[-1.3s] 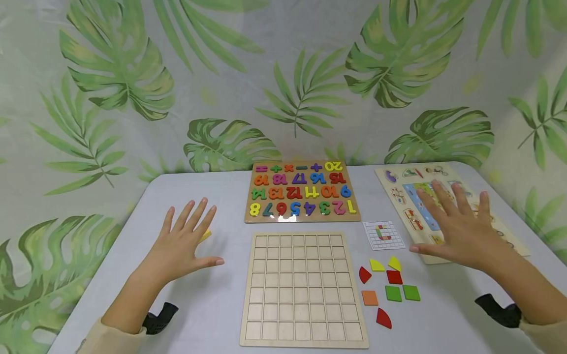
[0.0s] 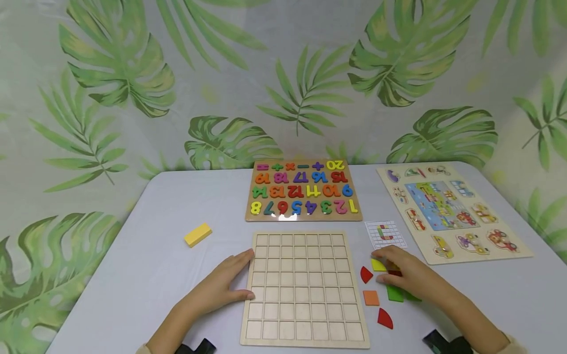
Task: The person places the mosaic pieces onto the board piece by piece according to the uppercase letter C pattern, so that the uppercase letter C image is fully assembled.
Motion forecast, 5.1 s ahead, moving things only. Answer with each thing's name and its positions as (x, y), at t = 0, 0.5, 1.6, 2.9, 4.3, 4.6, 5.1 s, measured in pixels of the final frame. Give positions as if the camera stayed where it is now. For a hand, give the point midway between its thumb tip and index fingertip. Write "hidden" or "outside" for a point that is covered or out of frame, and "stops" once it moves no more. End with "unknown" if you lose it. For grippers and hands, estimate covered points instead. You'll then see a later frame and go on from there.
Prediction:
yellow quarter-circle tile: (378, 265) (379, 264) (290, 246) (287, 252) stops
red square tile: (394, 273) (394, 273) (394, 273) (394, 273) (394, 273) (395, 276) (363, 253)
right hand: (374, 265) (375, 264) (293, 245) (294, 249) (396, 276) (396, 275) (366, 254)

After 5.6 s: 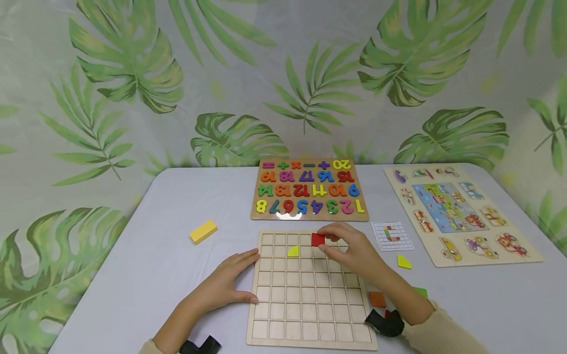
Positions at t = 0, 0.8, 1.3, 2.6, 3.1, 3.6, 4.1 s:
red square tile: (318, 240) (306, 251) stops
yellow quarter-circle tile: (403, 262) (403, 262) (403, 262) (401, 264) (392, 260) (351, 242) (324, 246)
right hand: (321, 240) (309, 250) (312, 250) (398, 263) (388, 260) (350, 242) (322, 245)

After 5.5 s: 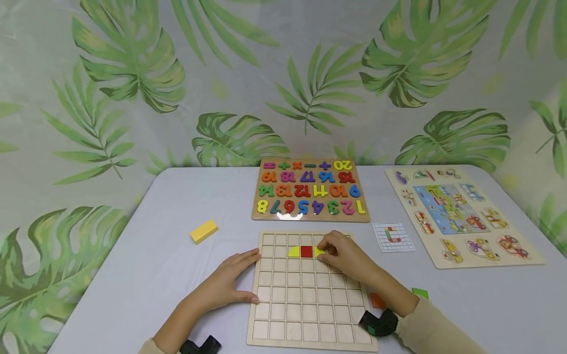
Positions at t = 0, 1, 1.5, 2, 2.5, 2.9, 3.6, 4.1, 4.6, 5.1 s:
green square tile: (422, 293) (422, 293) (422, 293) (419, 294) (371, 258) (315, 247) (295, 265) stops
right hand: (321, 253) (386, 254) (418, 291) (419, 292) (374, 259) (318, 247) (297, 263) (297, 264) (323, 253) (384, 272)

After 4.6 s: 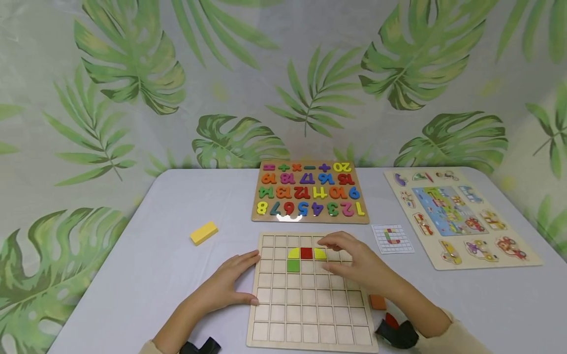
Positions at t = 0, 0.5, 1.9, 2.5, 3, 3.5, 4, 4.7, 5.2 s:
green square tile: (401, 297) (401, 297) (347, 281) (304, 286) (297, 281) (292, 279) stops
right hand: (323, 254) (383, 272) (348, 282) (304, 286) (298, 279) (296, 280) (315, 271) (370, 275) (371, 274)

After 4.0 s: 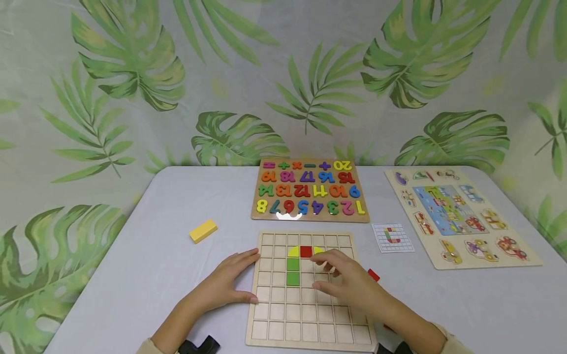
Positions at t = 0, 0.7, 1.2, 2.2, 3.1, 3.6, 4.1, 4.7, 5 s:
red quarter-circle tile: (374, 274) (373, 276) (369, 273) (299, 294) (294, 294) stops
orange square tile: (378, 300) (378, 300) (378, 300) (378, 300) (378, 300) (378, 300) (378, 300) (375, 292) (355, 286)
right hand: (315, 270) (370, 274) (371, 273) (301, 294) (298, 294) (324, 284) (369, 292) (373, 292) (355, 286)

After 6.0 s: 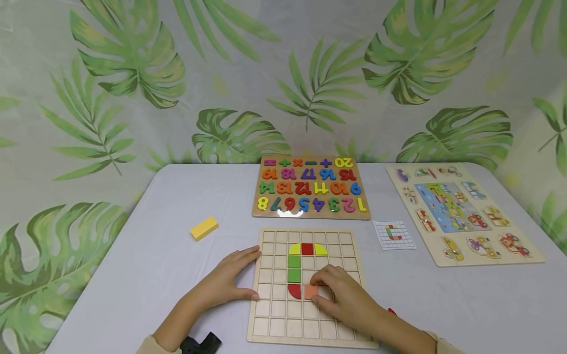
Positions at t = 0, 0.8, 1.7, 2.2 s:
red quarter-circle tile: (392, 312) hidden (389, 315) (378, 307)
right hand: (313, 290) (339, 284) (388, 314) (376, 307)

